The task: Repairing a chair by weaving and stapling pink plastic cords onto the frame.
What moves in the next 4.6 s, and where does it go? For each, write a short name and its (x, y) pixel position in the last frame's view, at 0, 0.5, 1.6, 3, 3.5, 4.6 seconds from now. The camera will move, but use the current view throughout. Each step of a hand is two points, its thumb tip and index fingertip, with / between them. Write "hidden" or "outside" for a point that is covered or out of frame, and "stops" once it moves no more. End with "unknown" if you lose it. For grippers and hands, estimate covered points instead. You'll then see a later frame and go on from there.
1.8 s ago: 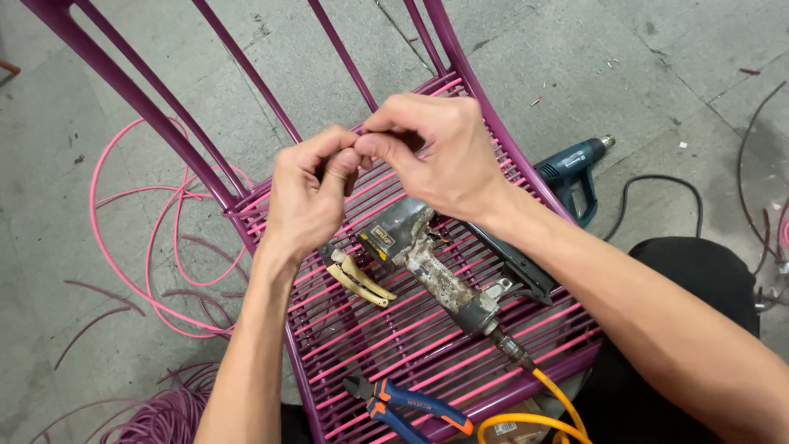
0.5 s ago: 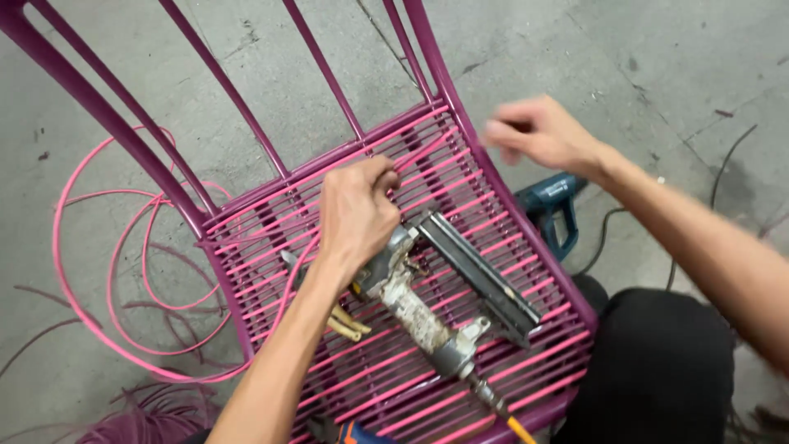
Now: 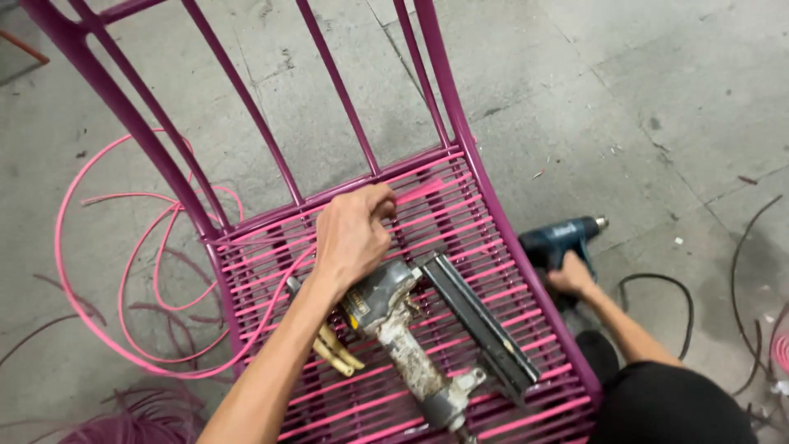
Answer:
teal and black heat gun: (557, 243) (654, 157) (521, 234) (542, 235) (554, 229) (582, 197)
long pink plastic cord: (142, 271) (136, 299) (139, 312) (154, 311) stops
left hand: (378, 208)/(390, 199) (385, 191)/(391, 183) (390, 197)/(393, 185) (384, 180)/(384, 178) stops
right hand: (549, 269)/(561, 262) (670, 176)/(634, 196) (570, 209)/(503, 224) (586, 214)/(507, 217) (601, 205)/(510, 212) (604, 171)/(540, 197)

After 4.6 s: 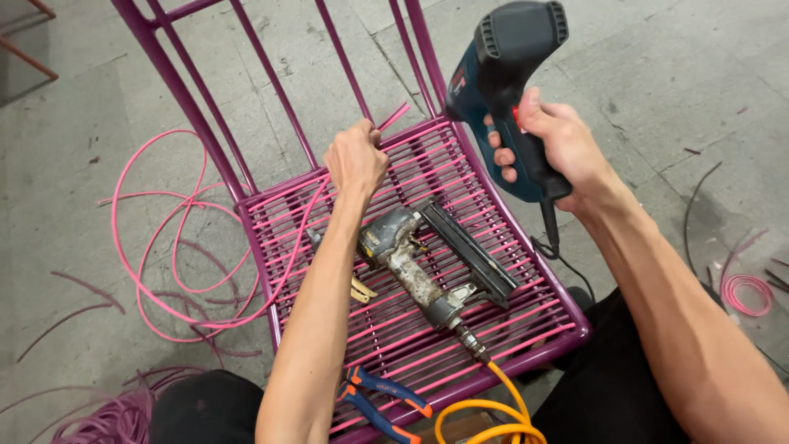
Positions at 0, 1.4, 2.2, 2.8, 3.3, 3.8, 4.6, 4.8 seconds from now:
teal and black heat gun: (503, 84) (488, 75) (472, 83) (472, 87) (501, 74) (532, 196) (526, 182) (526, 182)
long pink plastic cord: (182, 241) (180, 230) (177, 227) (179, 225) (180, 229) (192, 205) (201, 201) (194, 206)
left hand: (374, 135)/(372, 138) (399, 132)/(403, 125) (401, 133)/(408, 122) (397, 130)/(403, 121) (393, 129)/(401, 119) (394, 137)/(403, 127) stops
right hand: (528, 86)/(491, 121) (515, 85)/(481, 116) (504, 88)/(472, 119) (503, 92)/(474, 122) (531, 96)/(512, 110) (538, 224)/(545, 211) (433, 122)/(425, 110) (433, 123)/(425, 116)

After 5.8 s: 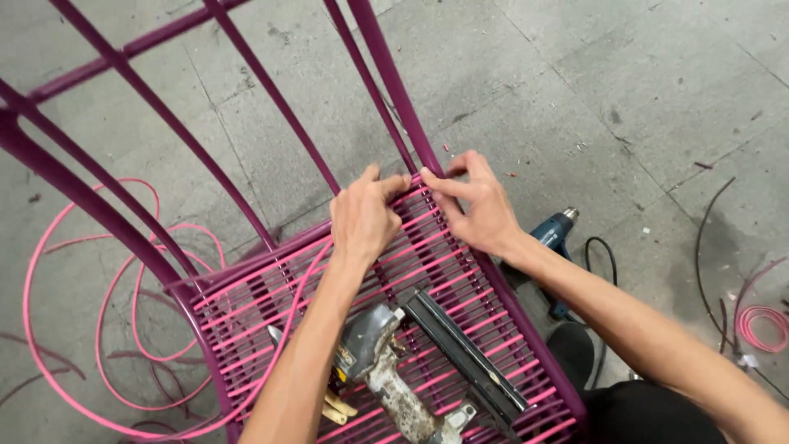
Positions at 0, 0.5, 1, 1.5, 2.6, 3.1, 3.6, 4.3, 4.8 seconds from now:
pneumatic staple gun: (407, 370) (407, 370) (407, 370) (407, 370) (482, 192) (473, 189) (475, 188) (468, 184) (466, 362)
long pink plastic cord: (123, 302) (138, 290) (134, 300) (124, 315) (112, 335) (111, 334) (110, 336) (121, 331) (126, 337)
left hand: (391, 202)/(406, 181) (396, 197)/(402, 184) (389, 203)/(403, 183) (385, 206)/(402, 183) (381, 207)/(390, 186) (385, 209)/(390, 190) (385, 208)/(392, 189) (391, 206)/(394, 187) (395, 201)/(403, 188)
right hand: (442, 196)/(425, 172) (426, 169)/(423, 157) (421, 170)/(421, 166) (422, 331)/(427, 306) (467, 225)/(473, 237) (450, 221)/(463, 237) (449, 223)/(459, 236) (449, 224)/(460, 234) outside/(433, 364)

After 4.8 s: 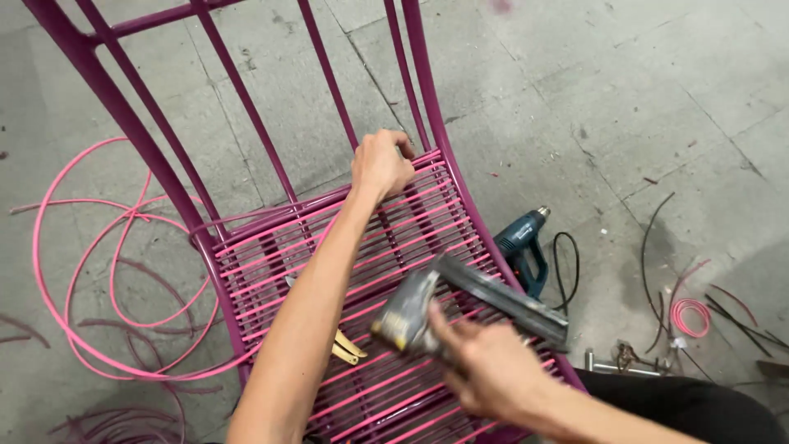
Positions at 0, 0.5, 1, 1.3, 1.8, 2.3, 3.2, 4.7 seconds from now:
pneumatic staple gun: (450, 314) (428, 348) stops
long pink plastic cord: (123, 259) (130, 248) (129, 237) (117, 228) (124, 216) (144, 190) (162, 175) (132, 206)
left hand: (401, 163)/(410, 153) (408, 164)/(405, 156) (392, 176)/(396, 158) (345, 193)/(366, 178) (346, 196)/(362, 181) (344, 205)/(367, 184) (328, 202)/(362, 176) (327, 209)/(354, 181)
right hand: (451, 371)/(432, 302) (445, 172)/(428, 161) (421, 161)/(414, 156) (421, 162)/(414, 158) (387, 173)/(382, 166) (392, 176)/(386, 171) (387, 175)/(378, 172) (425, 353)/(419, 316)

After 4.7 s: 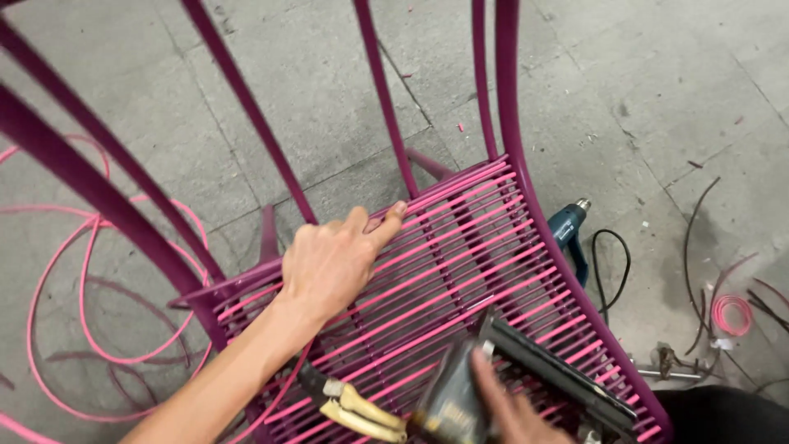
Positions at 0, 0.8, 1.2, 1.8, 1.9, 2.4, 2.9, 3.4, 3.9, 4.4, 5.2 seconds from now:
pneumatic staple gun: (493, 388) (511, 236) (507, 238) (493, 237) (484, 234) (504, 369) (512, 391) stops
long pink plastic cord: (99, 284) (94, 295) (105, 287) (108, 288) (89, 308) (51, 336) (79, 341) (92, 335) (110, 343) (100, 331) (107, 364)
left hand: (366, 246)/(399, 208) (373, 234)/(390, 207) (372, 235)/(394, 206) (370, 234)/(397, 206) (371, 232)/(399, 206) (372, 242)/(405, 204) (389, 246)/(400, 206) (340, 276)/(330, 237) (345, 262)/(354, 245) (323, 253)/(339, 239) (322, 266)/(339, 246)
right hand: (490, 404)/(482, 362) (478, 256)/(469, 241) (470, 261)/(466, 249) (465, 257)/(468, 244) (461, 258)/(462, 246) (484, 424)/(504, 340) (436, 224)/(419, 210) (414, 211)/(417, 210) (418, 213)/(416, 210) (493, 205)/(484, 191) (563, 269)/(569, 250)

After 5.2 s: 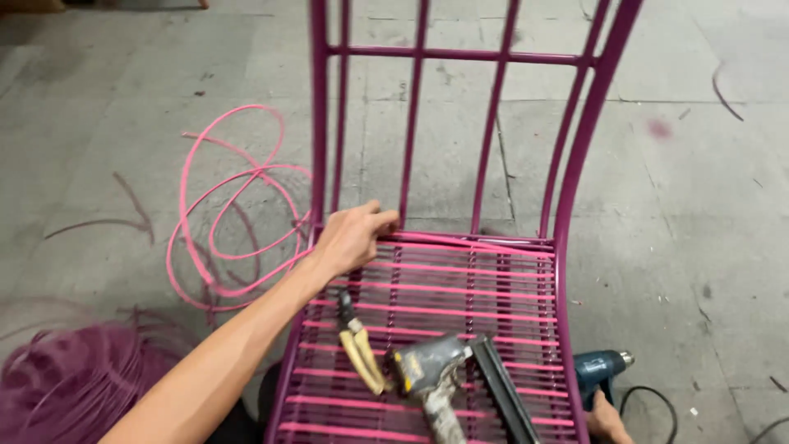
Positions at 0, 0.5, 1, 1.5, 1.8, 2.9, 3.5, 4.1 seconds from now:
teal and black heat gun: (597, 374) (674, 312) (453, 309) (447, 313) (440, 307) (468, 285) (449, 282) (433, 286)
long pink plastic cord: (238, 207) (223, 228) (214, 235) (215, 235) (211, 236) (223, 230) (225, 216) (230, 206)
left hand: (374, 231)/(392, 224) (382, 232)/(393, 228) (390, 235)/(385, 226) (389, 234)/(384, 225) (388, 234)/(385, 227) (388, 224)/(381, 215) (388, 214)/(382, 205) (384, 210)/(379, 203)
right hand: (582, 401)/(599, 388) (684, 334)/(664, 342) (489, 323)/(456, 324) (485, 322)/(450, 327) (479, 315)/(448, 324) (498, 291)/(465, 304) (483, 289)/(450, 300) (478, 289)/(441, 292)

